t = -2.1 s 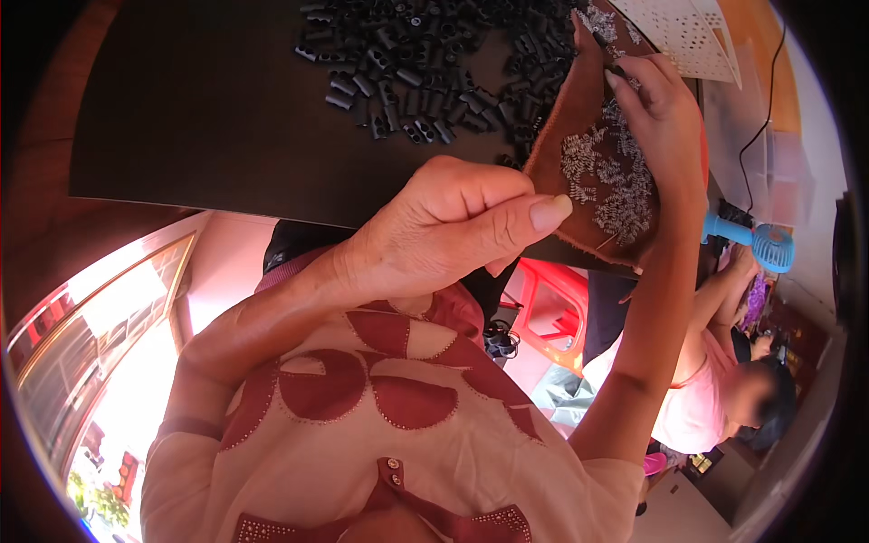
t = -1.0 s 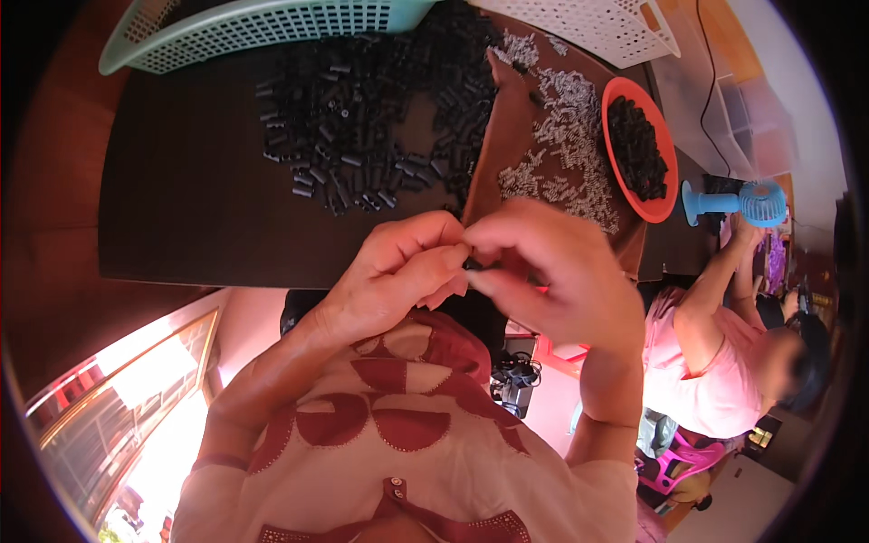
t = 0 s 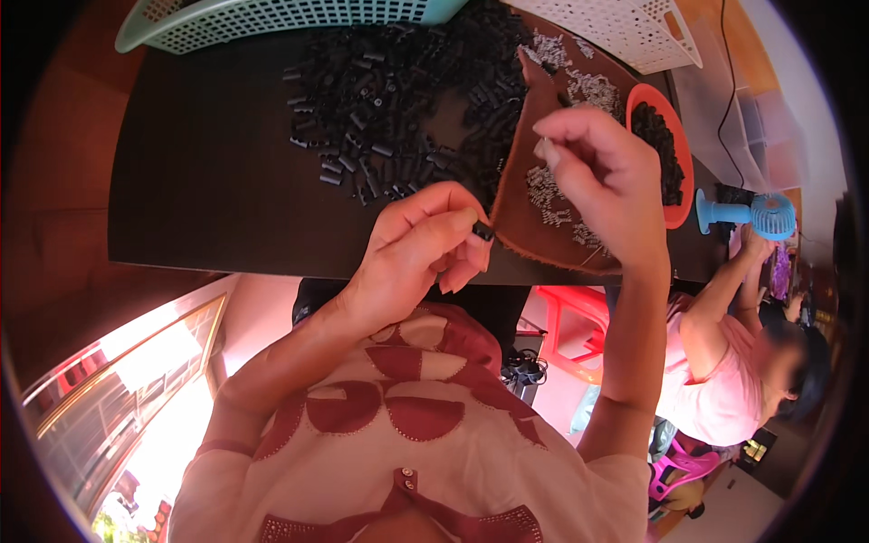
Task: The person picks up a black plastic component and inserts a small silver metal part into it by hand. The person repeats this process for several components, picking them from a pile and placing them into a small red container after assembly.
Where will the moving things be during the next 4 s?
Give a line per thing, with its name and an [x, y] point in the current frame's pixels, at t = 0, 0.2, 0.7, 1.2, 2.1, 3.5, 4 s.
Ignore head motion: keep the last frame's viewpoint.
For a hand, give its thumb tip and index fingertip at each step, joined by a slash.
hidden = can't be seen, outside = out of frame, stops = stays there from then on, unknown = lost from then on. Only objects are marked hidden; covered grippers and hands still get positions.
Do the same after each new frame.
black plastic barrel housing: [482, 231] [478, 215] [473, 206] [491, 225] [492, 241] [483, 233] [475, 210]
small silver metal spring: [543, 137] [504, 194] [481, 205] hidden hidden hidden hidden
left hand: [459, 211]/[476, 226] [449, 192]/[477, 207] [446, 186]/[472, 203] [464, 201]/[487, 221] [478, 216]/[487, 240] [467, 207]/[478, 235] [449, 181]/[476, 203]
right hand: [552, 145]/[550, 130] [511, 204]/[517, 192] [484, 213]/[497, 199] [482, 230]/[498, 218] [484, 98]/[465, 80] [476, 113]/[481, 103] [504, 198]/[503, 187]

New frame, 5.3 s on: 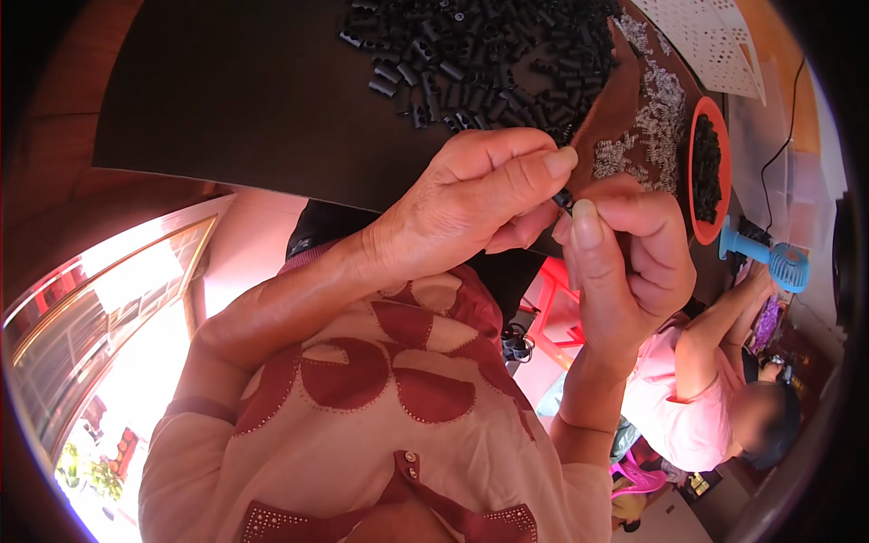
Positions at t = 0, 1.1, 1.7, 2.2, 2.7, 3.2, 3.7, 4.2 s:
black plastic barrel housing: [562, 198] [554, 210] [560, 215] [557, 235] [566, 236] [563, 215] [569, 232] [570, 232]
black plastic plunger insert: [572, 209] [559, 221] [572, 233] [566, 246] [572, 245] [578, 252] [579, 247] [580, 244]
left hand: [562, 149]/[560, 200] [558, 159]/[560, 210] [560, 167]/[551, 219] [567, 196]/[543, 236] [576, 193]/[553, 239] [576, 186]/[552, 232] [576, 188]/[549, 233] [576, 194]/[544, 229]
right hand: [579, 217]/[597, 210] [564, 236]/[581, 230] [557, 244]/[588, 228] [549, 257]/[579, 251] [554, 260]/[586, 249] [571, 259]/[594, 258] [568, 263]/[597, 253] [567, 255]/[595, 252]

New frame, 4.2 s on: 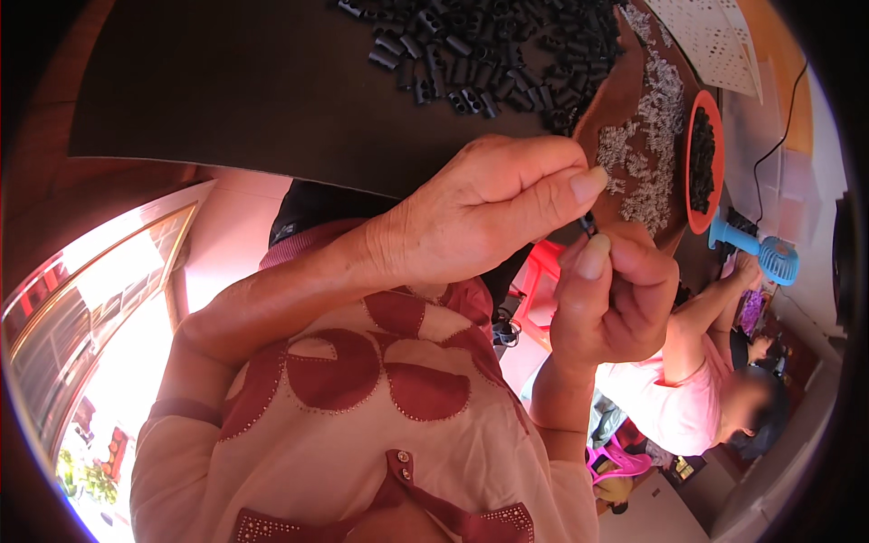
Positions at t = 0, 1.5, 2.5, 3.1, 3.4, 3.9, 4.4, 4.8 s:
black plastic barrel housing: [587, 220] [590, 236] [586, 248] [581, 251] [609, 243] [627, 198] [638, 161] [645, 136]
black plastic plunger insert: [593, 232] [598, 250] [585, 264] [597, 258] [602, 255] hidden hidden hidden
left hand: [596, 181]/[557, 215] [607, 192]/[554, 235] [615, 209]/[570, 248] [616, 209]/[556, 242] [593, 144]/[545, 230] [610, 191]/[544, 248] [613, 184]/[550, 240] [608, 178]/[576, 213]
right hand: [580, 243]/[609, 241] [575, 257]/[610, 248] [576, 264]/[619, 204] [548, 242]/[592, 221] [594, 236]/[629, 216] [711, 149]/[714, 147] [651, 79]/[655, 71] [644, 142]/[657, 132]

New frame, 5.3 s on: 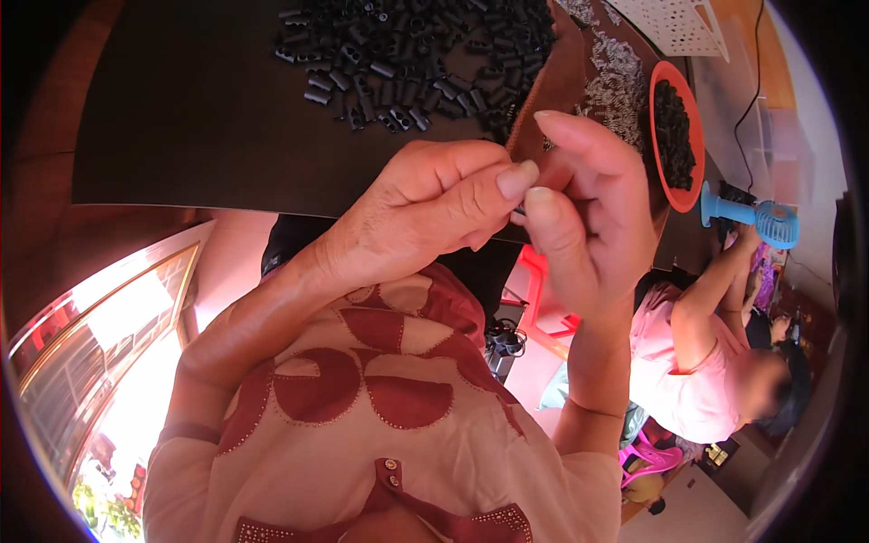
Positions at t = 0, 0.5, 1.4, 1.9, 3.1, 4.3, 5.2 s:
black plastic barrel housing: [521, 209] [522, 213] [523, 211] [524, 204] [526, 206] [518, 155] [504, 188]
left hand: [522, 160]/[496, 223] [509, 183]/[499, 220] [514, 181]/[506, 216] [511, 171]/[490, 216] [515, 169]/[490, 217] [502, 117]/[503, 169] [497, 140]/[497, 191]
right hand: [543, 185]/[559, 119] [631, 68]/[616, 48] [622, 40]/[622, 45] [626, 79]/[622, 74] [629, 76]/[619, 59] [533, 133]/[536, 98] [508, 42]/[506, 31]

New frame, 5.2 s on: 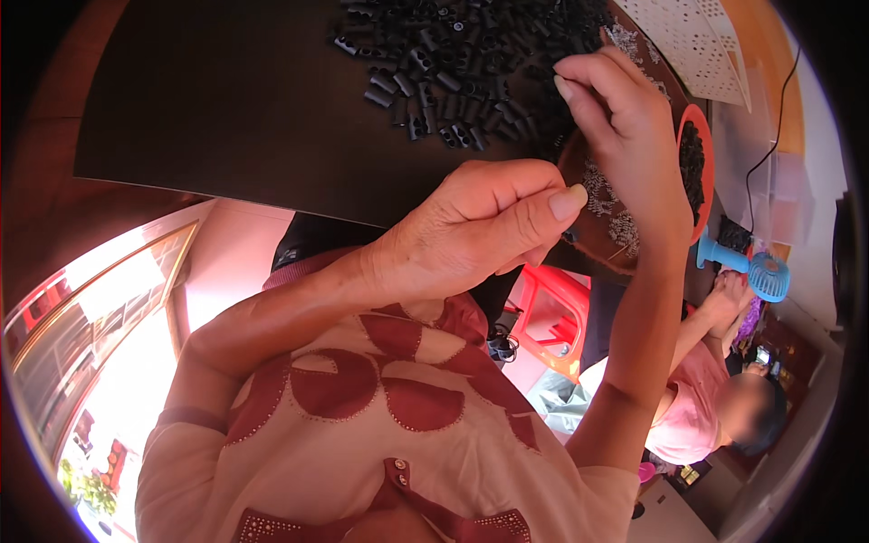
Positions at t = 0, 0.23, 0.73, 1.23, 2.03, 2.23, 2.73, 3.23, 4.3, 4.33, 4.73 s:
black plastic barrel housing: [568, 236] [575, 235] [567, 244] [559, 242] [566, 214] [570, 216] [572, 225] [571, 228] [570, 245] stops
black plastic plunger insert: hidden hidden hidden [521, 40] [607, 214] [596, 229] [585, 234] [581, 239] [576, 257] [576, 257] [566, 259]
left hand: [573, 195]/[556, 234] [576, 199]/[559, 235] [569, 204]/[553, 245] [564, 199]/[549, 241] [562, 163]/[559, 217] [566, 163]/[559, 219] [576, 172]/[560, 227] [575, 178]/[555, 235] [586, 191]/[554, 246] [587, 191]/[555, 244] [588, 199]/[551, 248]
right hand: [574, 83]/[575, 71] [561, 75]/[556, 60] [548, 49]/[542, 32] [538, 56]/[543, 45] [608, 229]/[618, 203] [608, 238]/[625, 227] [592, 245]/[616, 239] [583, 249]/[609, 245] [555, 263]/[590, 258] [552, 264]/[588, 258] [548, 263]/[587, 246]

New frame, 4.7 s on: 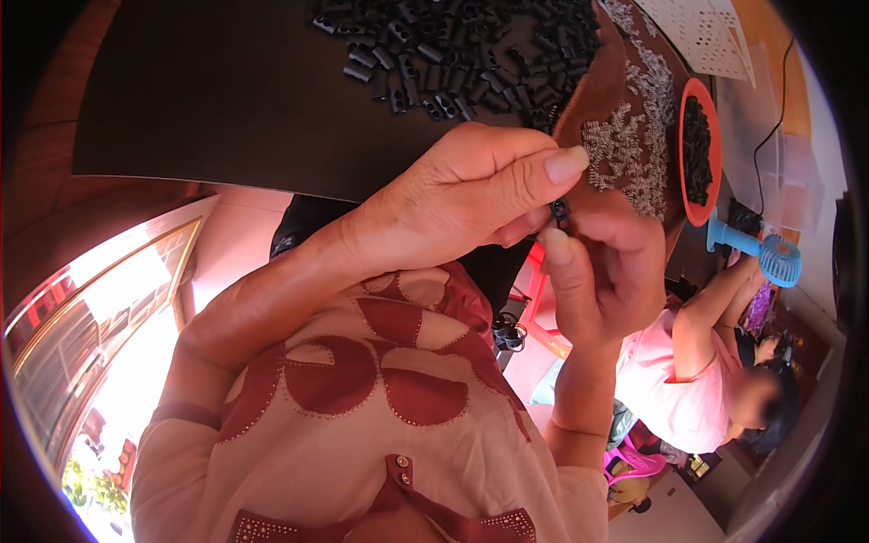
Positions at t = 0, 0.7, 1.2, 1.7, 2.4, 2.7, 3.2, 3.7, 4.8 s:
black plastic barrel housing: [558, 209] [546, 221] [691, 154] hidden hidden hidden hidden hidden hidden
black plastic barrel housing: hidden hidden hidden hidden hidden [535, 25] [575, 72] [559, 169] [559, 185]
left hand: [580, 153]/[545, 213] [577, 167]/[551, 213] [579, 171]/[527, 238] [576, 191]/[510, 246] [580, 198]/[514, 244] [578, 198]/[515, 242] [544, 124]/[525, 200] [543, 130]/[553, 193] [542, 140]/[540, 183]
right hand: [543, 229]/[584, 208] [516, 223]/[552, 190] [683, 163]/[691, 154] [675, 109]/[671, 98] [543, 22]/[535, 5] [543, 27]/[535, 9] [577, 88]/[582, 70] [558, 179]/[576, 147] [657, 96]/[655, 88]

